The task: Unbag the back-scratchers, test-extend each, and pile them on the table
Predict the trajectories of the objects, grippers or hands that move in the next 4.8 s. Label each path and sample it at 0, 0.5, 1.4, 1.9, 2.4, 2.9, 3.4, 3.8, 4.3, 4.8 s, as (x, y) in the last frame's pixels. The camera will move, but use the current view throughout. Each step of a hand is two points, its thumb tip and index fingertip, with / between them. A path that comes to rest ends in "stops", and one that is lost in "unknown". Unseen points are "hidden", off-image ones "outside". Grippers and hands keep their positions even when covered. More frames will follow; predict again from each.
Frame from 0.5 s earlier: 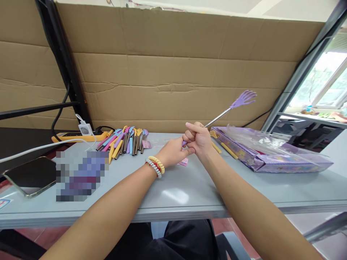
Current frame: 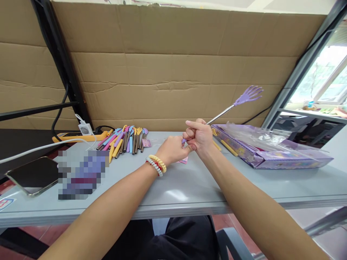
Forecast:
purple telescopic back-scratcher: (220, 116) (224, 115) (222, 114) (220, 115) (225, 114) (227, 111) (226, 111) (222, 109) (216, 111) (226, 108)
left hand: (195, 146)/(185, 149) (194, 145)/(184, 151) (196, 143)/(180, 149) (191, 147)/(183, 144) (190, 146)/(179, 150) (194, 143)/(178, 149) (195, 146)/(177, 147) (193, 150)/(184, 144) (191, 151)/(183, 149) (195, 147)/(181, 150)
right hand: (186, 122)/(202, 129) (190, 123)/(207, 128) (192, 120)/(206, 126) (184, 122)/(198, 132) (185, 125)/(202, 130) (190, 123)/(205, 127) (192, 119)/(206, 127) (183, 124)/(196, 131) (178, 127)/(193, 133) (184, 127)/(201, 130)

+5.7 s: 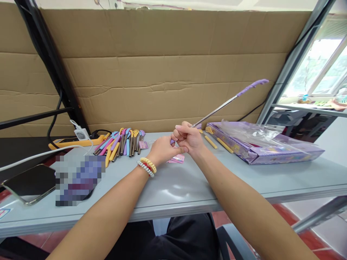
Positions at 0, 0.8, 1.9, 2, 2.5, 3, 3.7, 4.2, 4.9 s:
purple telescopic back-scratcher: (218, 110) (218, 114) (182, 127) (182, 127) (182, 124) (188, 129) (195, 125) (186, 124) (185, 124)
purple handle grip: (172, 142) (163, 137) (145, 132) (146, 133) (157, 134) (160, 133) (163, 135) (130, 119) hidden
left hand: (187, 149)/(174, 149) (173, 138)/(166, 140) (152, 132)/(149, 139) (155, 134)/(150, 141) (165, 130)/(161, 141) (160, 134)/(165, 132) (170, 133)/(169, 122) (132, 121)/(132, 119) (122, 135)/(106, 134)
right hand: (176, 128)/(190, 134) (201, 110)/(202, 128) (225, 117)/(219, 117) (216, 118)/(210, 119) (190, 116)/(189, 121) (191, 114)/(184, 128) (181, 122)/(181, 126) (178, 127)/(179, 126) (177, 128)/(178, 128)

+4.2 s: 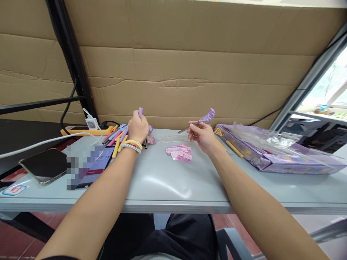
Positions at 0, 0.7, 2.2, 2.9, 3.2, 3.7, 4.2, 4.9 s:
purple telescopic back-scratcher: (198, 123) (197, 122) (200, 125) (195, 126) (202, 122) (214, 116) (213, 121) (209, 123)
long clear plastic bag: (170, 139) (170, 139) (170, 139) (174, 141) (177, 140) (183, 125) (183, 127) (177, 126)
pink and purple label card: (151, 140) (151, 140) hidden hidden hidden hidden hidden (135, 132)
left hand: (142, 115)/(142, 113) (130, 128)/(115, 125) (165, 139)/(166, 135) (165, 143)/(163, 144) (164, 140)/(163, 141) (165, 132)/(165, 134) (164, 128)/(166, 128) (174, 129)/(173, 115)
right hand: (189, 125)/(189, 124) (188, 126)/(188, 126) (190, 123)/(191, 127) (187, 127)/(186, 130) (195, 121)/(194, 125) (209, 116)/(210, 125) (201, 125)/(208, 122) (195, 127)/(196, 124)

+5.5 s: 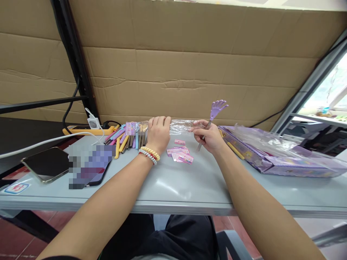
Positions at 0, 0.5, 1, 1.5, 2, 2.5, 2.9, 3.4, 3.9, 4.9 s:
purple telescopic back-scratcher: (209, 125) (207, 124) (229, 123) (212, 126) (197, 126) (174, 117) (136, 127) (137, 125) (135, 130) (135, 130)
long clear plastic bag: (175, 127) (174, 127) (187, 124) (170, 129) (174, 133) (169, 140) (169, 140) (169, 140) (166, 137) (205, 115)
pink and purple label card: (131, 129) (132, 128) hidden hidden hidden hidden (157, 155) (157, 155) (160, 155) (169, 151)
left hand: (165, 128)/(171, 120) (165, 129)/(170, 122) (162, 132)/(160, 125) (174, 141)/(158, 138) (188, 142)/(185, 137) (170, 129)/(169, 133) (143, 134)/(141, 134) (146, 132)/(144, 130) (162, 148)/(158, 145) (180, 137)/(177, 136)
right hand: (194, 132)/(196, 125) (191, 131)/(196, 126) (211, 120)/(217, 120) (209, 119)/(207, 125) (194, 123)/(193, 128) (192, 123)/(187, 129) (186, 128)/(184, 136) (184, 131)/(183, 139) (182, 135)/(188, 145) (187, 130)/(187, 134)

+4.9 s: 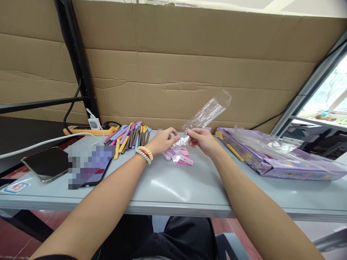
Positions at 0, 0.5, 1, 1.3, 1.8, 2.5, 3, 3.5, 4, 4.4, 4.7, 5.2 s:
long clear plastic bag: (205, 117) (216, 114) (244, 114) (246, 115) (246, 117) (249, 114) (251, 111) (251, 111) (250, 111) (252, 112) stops
pink and purple label card: (169, 152) (175, 138) (182, 130) (183, 129) (181, 130) (178, 131) (175, 134) (174, 135) (173, 133) (172, 133) (178, 146) (178, 153)
left hand: (180, 138)/(177, 138) (176, 139)/(176, 135) (174, 135)/(170, 130) (176, 136)/(177, 136) (180, 135)/(179, 139) (177, 135)/(173, 140) (173, 138)/(168, 142) (172, 139)/(168, 141) (169, 136)/(173, 137) (168, 136)/(172, 136) (175, 146)/(179, 140) (174, 153)/(176, 149)
right hand: (187, 131)/(187, 135) (183, 136)/(184, 139) (186, 133)/(187, 137) (187, 131)/(188, 136) (185, 133)/(186, 138) (187, 131)/(187, 134) (188, 130)/(189, 134) (187, 130)/(189, 135) (187, 131)/(189, 135) (191, 130)/(192, 133) stops

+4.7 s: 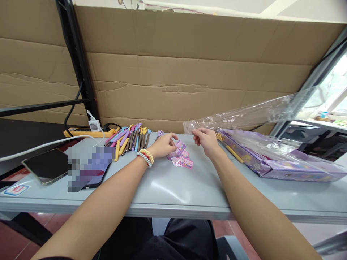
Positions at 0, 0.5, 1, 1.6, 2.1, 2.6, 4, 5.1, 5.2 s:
long clear plastic bag: (252, 113) (252, 113) (249, 112) (235, 110) (231, 110) (210, 110) (195, 127) (189, 127) (190, 127)
left hand: (175, 148)/(178, 142) (174, 155)/(175, 151) (175, 156)/(173, 153) (182, 141)/(174, 130) (172, 142)/(174, 141) (183, 145)/(177, 131) (180, 149)/(179, 136) (180, 144)/(181, 140) (180, 144)/(182, 142)
right hand: (193, 132)/(193, 134) (191, 133)/(192, 136) (190, 133)/(191, 137) (184, 139)/(186, 143) (188, 130)/(186, 136) (188, 130)/(190, 137) (192, 132)/(197, 139) (189, 135)/(188, 133) (187, 136)/(187, 135)

